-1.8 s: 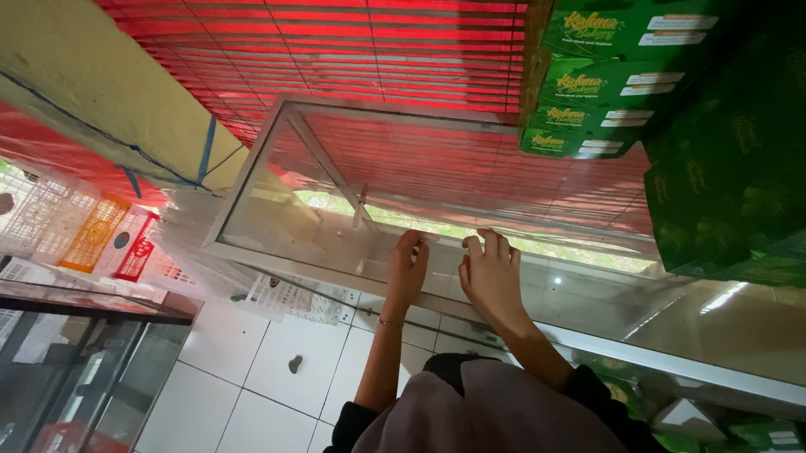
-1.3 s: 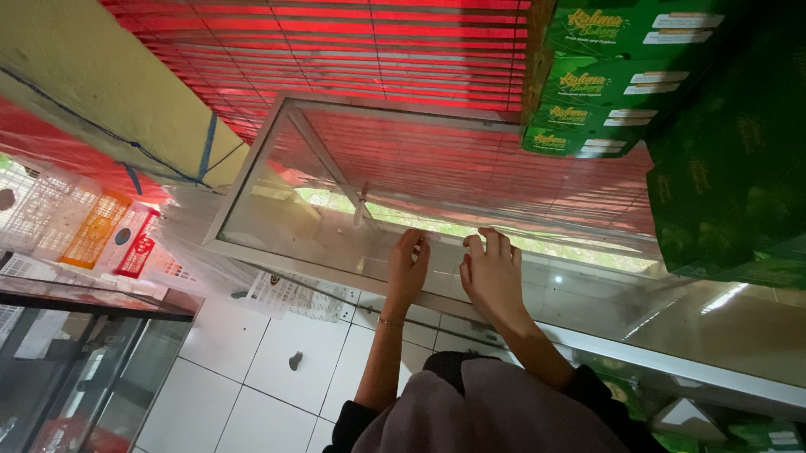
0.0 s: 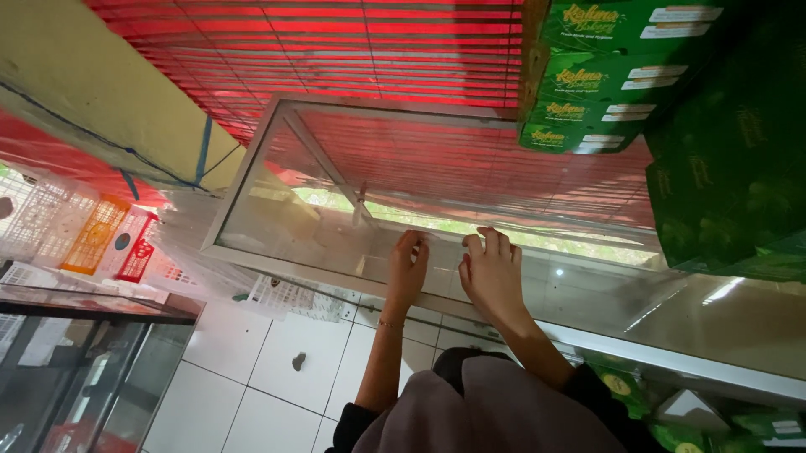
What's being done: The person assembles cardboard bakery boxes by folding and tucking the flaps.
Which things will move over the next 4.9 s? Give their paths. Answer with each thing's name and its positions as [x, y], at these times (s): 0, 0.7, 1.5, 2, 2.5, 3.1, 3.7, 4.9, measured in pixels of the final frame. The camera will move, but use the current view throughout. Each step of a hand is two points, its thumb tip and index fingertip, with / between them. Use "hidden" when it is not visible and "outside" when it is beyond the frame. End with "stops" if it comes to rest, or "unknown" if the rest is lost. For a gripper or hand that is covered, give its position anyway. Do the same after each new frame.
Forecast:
right hand: [464, 261]/[466, 242] [464, 262]/[467, 242] [463, 261]/[466, 240] [463, 262]/[468, 240] [463, 261]/[466, 241] [460, 260]/[464, 242] [458, 259]/[459, 245] [473, 245]/[469, 240]

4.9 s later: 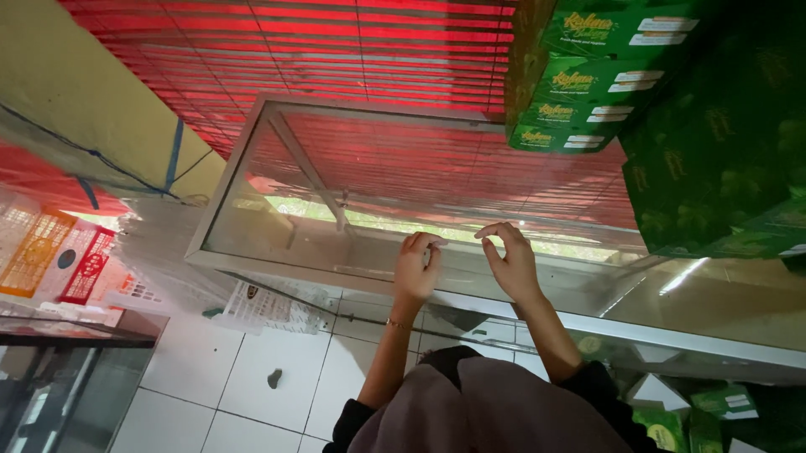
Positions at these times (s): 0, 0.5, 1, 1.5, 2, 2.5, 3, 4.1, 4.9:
right hand: [484, 239]/[480, 234] [484, 238]/[479, 235] [485, 238]/[481, 234] [487, 235]/[482, 232] [488, 236]/[485, 233] [489, 239]/[484, 235] [480, 250]/[476, 243] [469, 249]/[472, 235] [467, 251]/[469, 239]

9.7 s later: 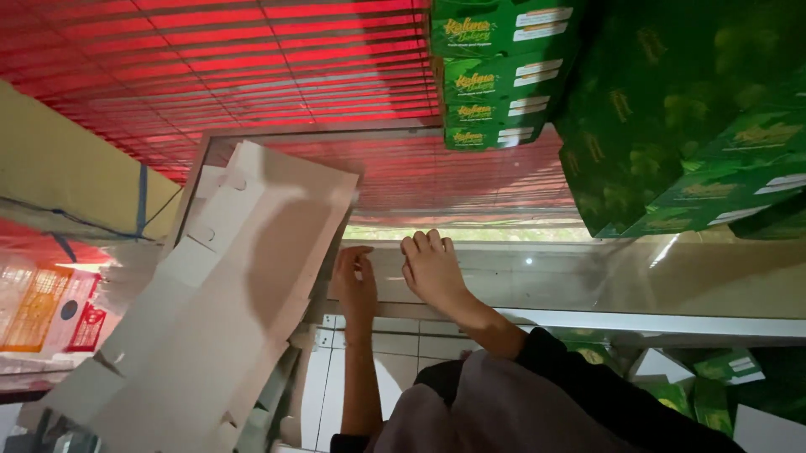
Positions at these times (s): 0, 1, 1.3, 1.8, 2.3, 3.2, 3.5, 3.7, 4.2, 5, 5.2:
left hand: [364, 256]/[370, 249] [332, 275]/[317, 255] [337, 278]/[320, 269] [355, 303]/[334, 282] [327, 338]/[312, 318] [331, 346]/[316, 321] [325, 343]/[305, 316] [322, 338]/[305, 316] [319, 332]/[304, 312] [321, 326]/[302, 312] [314, 326]/[299, 314]

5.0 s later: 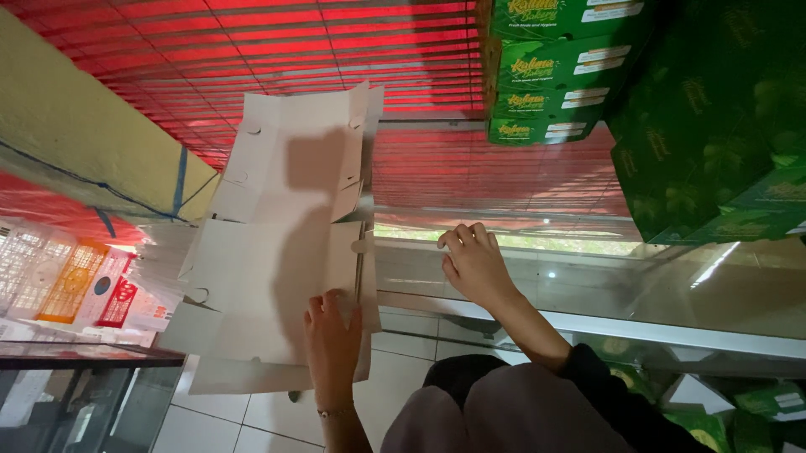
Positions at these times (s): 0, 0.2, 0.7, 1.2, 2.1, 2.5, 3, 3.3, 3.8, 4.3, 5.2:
flat cardboard bakery box blank: [277, 223] [277, 223] [277, 223] [285, 230] [307, 235] [346, 220] [397, 204] [404, 203] [409, 197] [413, 203] [409, 197]
left hand: [357, 307]/[338, 293] [349, 307]/[335, 294] [356, 306]/[339, 294] [360, 306]/[346, 298] [352, 299]/[346, 285] [286, 333]/[271, 321] [370, 310]/[360, 292] [378, 304]/[376, 296] [375, 301]/[374, 298] [399, 295]/[386, 297] [406, 287]/[390, 287]
right hand: [446, 259]/[442, 246] [447, 259]/[442, 246] [447, 262]/[444, 248] [449, 261]/[448, 250] [383, 253]/[380, 254] [436, 222]/[426, 226] [434, 289]/[430, 251] [402, 360]/[394, 314] [430, 316]/[443, 305] [424, 303]/[415, 286] [417, 273]/[412, 257]

